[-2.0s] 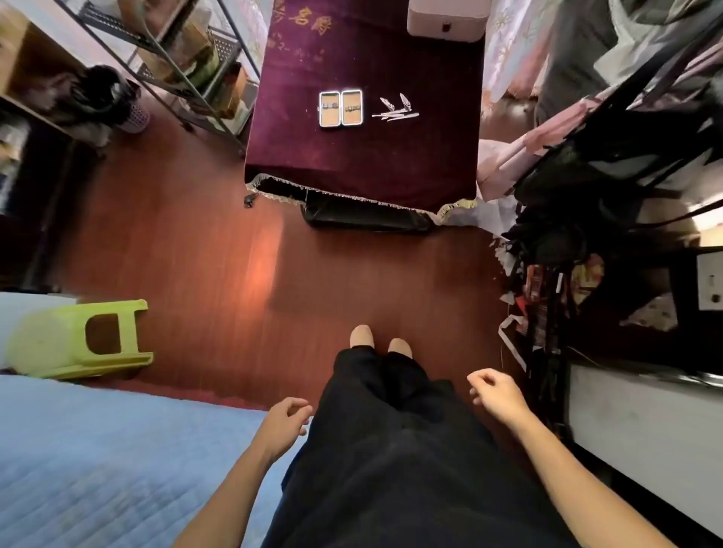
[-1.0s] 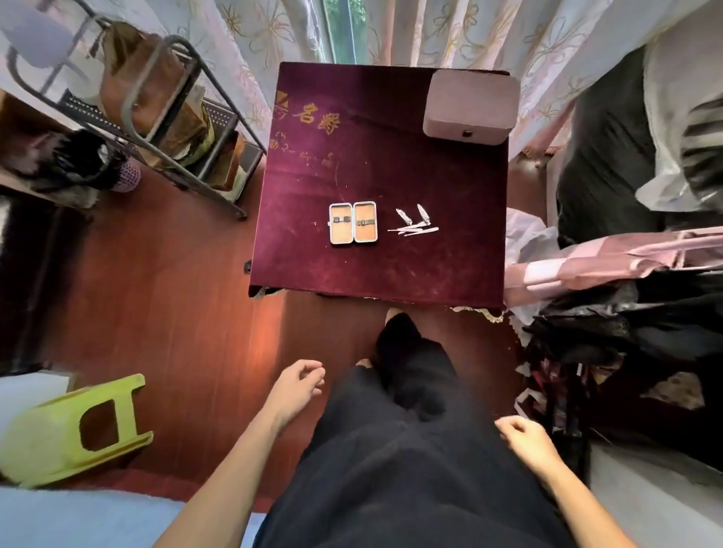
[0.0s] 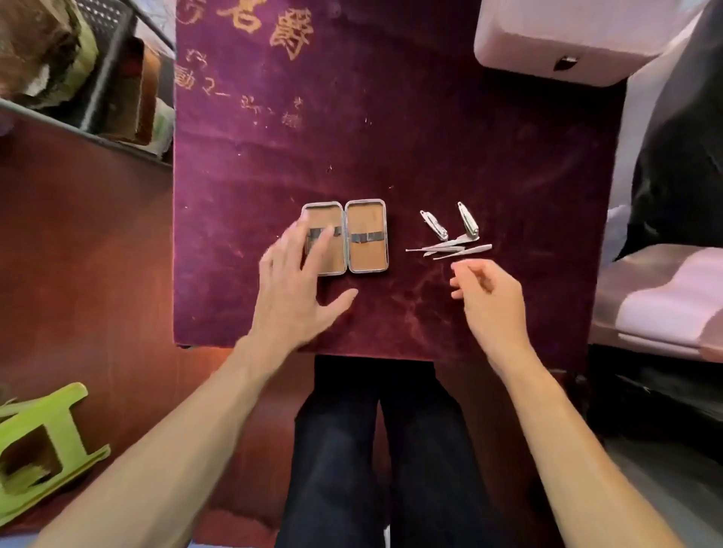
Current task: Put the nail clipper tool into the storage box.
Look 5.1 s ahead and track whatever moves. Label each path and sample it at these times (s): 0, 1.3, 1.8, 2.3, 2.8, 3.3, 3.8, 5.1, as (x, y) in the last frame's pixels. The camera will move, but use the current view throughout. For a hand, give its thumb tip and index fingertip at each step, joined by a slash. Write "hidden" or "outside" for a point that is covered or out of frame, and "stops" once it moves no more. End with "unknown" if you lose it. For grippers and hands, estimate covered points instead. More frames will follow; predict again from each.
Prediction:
slim steel ear pick with curved tip: (464, 252) (447, 267) (428, 278) (410, 288) stops
left hand: (350, 293)/(324, 234) (363, 274)/(332, 233) (356, 267)/(331, 233) stops
right hand: (458, 268)/(450, 270) (464, 269)/(464, 256) (444, 277)/(446, 267) (444, 261)/(442, 247) (438, 261)/(438, 252) (443, 257)/(443, 247) (441, 263)/(438, 250) (440, 265)/(439, 250)

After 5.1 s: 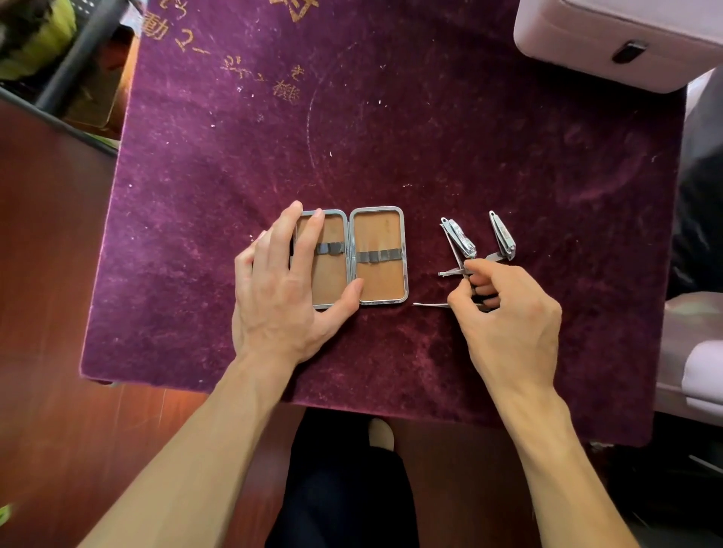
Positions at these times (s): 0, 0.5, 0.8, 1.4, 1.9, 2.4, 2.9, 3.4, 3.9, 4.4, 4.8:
slim steel ear pick with small scoop: (458, 256) (485, 223) (479, 227) (407, 303) (406, 299) (400, 291) (395, 269) (394, 254) stops
slim steel cuticle pusher: (454, 272) (453, 253) (418, 231) stops
left hand: (354, 280)/(311, 217) (353, 279)/(311, 216) (354, 280)/(311, 218) (355, 281)/(311, 217) (355, 281)/(311, 217) (354, 281)/(310, 217) (354, 282)/(311, 218) (353, 282)/(310, 219) (355, 282)/(311, 216) (361, 294)/(335, 225) (360, 292)/(336, 228)
right hand: (469, 284)/(469, 264) (493, 259)/(514, 229) (483, 262)/(495, 236) (419, 327)/(422, 307) (415, 326)/(417, 308) (407, 308)/(411, 296) (404, 295)/(412, 288) (402, 278)/(406, 284) (422, 279)/(428, 285) (476, 278)/(482, 251) (477, 270)/(479, 255)

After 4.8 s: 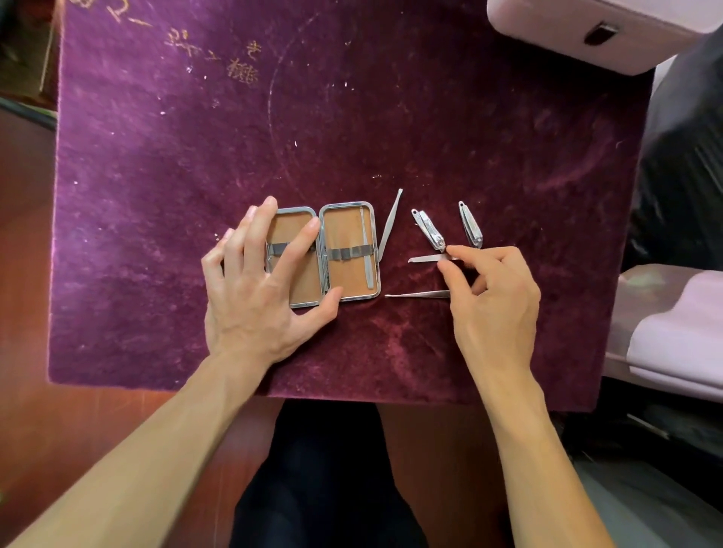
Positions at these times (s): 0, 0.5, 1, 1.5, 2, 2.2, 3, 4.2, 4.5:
slim steel ear pick with curved tip: (424, 295) (424, 295) (423, 295) (425, 300) (371, 309) (359, 305) (354, 283) (355, 246) (356, 248)
slim steel cuticle pusher: (389, 226) (395, 223) (403, 227) stops
left hand: (333, 287)/(305, 223) (332, 285)/(306, 222) (331, 283)/(305, 222) (331, 284)/(305, 223) (324, 276)/(306, 222) (323, 276)/(304, 222) (269, 244)/(245, 199) (259, 229)/(245, 228) (255, 232)/(250, 255)
right hand: (447, 262)/(449, 247) (393, 231)/(396, 218) (442, 313)/(439, 294) (446, 306)/(446, 304) (393, 319)/(385, 328) (382, 317)/(373, 325) (368, 301)/(367, 305) (364, 264)/(375, 296) (362, 264)/(375, 302)

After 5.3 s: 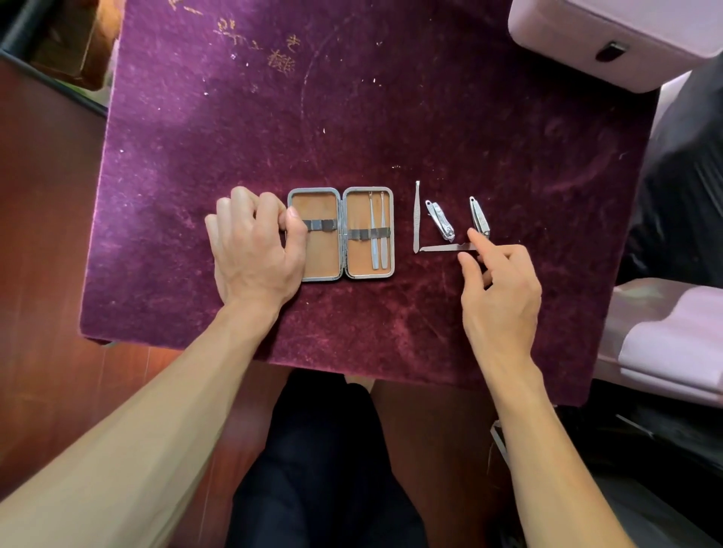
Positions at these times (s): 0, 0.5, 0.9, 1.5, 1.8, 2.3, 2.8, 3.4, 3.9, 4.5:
flat steel nail file: (451, 247) (450, 253) (434, 256) (368, 270) (364, 259) (361, 234) (362, 227) stops
left hand: (282, 209)/(274, 230) (281, 209)/(272, 230) (290, 212)/(277, 187) (334, 230)/(290, 181) (335, 230)/(290, 182) (334, 232)/(291, 183) stops
right hand: (467, 257)/(472, 234) (465, 257)/(463, 255) (444, 271)/(439, 274) (375, 284)/(391, 276) (370, 273)/(398, 265) (368, 251)/(400, 260) (368, 257)/(395, 259) (376, 253)/(398, 257) (425, 237)/(431, 228) (416, 244)/(411, 247)

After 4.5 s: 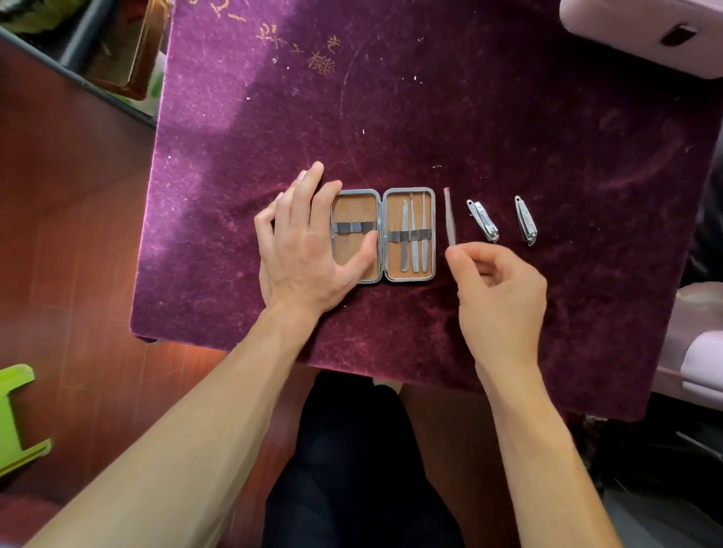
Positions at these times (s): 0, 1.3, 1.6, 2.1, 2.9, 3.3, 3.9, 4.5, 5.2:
slim steel cuticle pusher: (450, 220) (397, 272) (399, 275) (398, 270) (394, 236) (394, 239) (395, 233) (393, 233) (394, 243)
right hand: (458, 247)/(453, 250) (406, 293)/(402, 292) (404, 300)/(403, 298) (407, 289)/(404, 289) (397, 257)/(401, 237) (401, 280)/(401, 252) (401, 261)/(407, 225) (404, 257)/(405, 215) (531, 227)/(540, 213)

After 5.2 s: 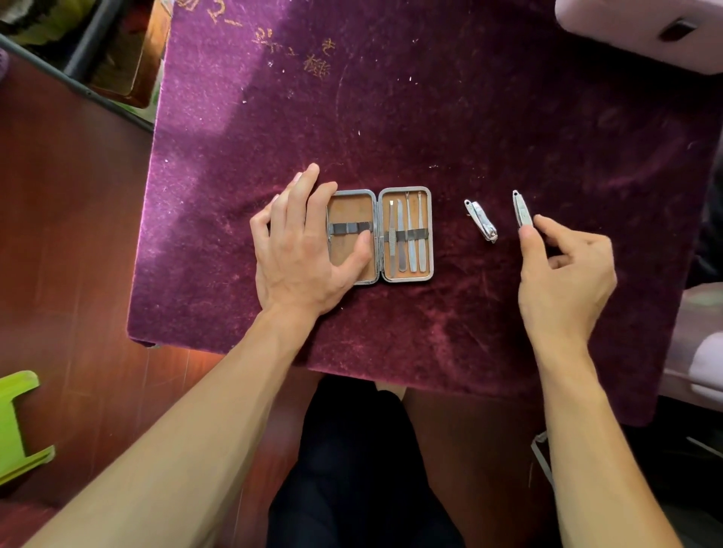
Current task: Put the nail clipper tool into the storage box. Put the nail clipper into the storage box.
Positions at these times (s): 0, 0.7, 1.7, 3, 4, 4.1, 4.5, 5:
large silver nail clipper: (523, 214) (455, 243) (376, 299) (342, 246) (335, 185) (331, 195) (336, 213) (335, 225)
left hand: (360, 232)/(326, 188) (351, 222)/(335, 172) (379, 329)/(386, 324) (345, 274)/(350, 273) (361, 278)/(313, 226) stops
right hand: (530, 227)/(540, 212) (463, 261)/(464, 246) (375, 316)/(372, 319) (352, 211)/(338, 209) (341, 153)/(328, 145) (337, 164)/(324, 154) (343, 169)/(331, 169) (344, 188)/(329, 187)

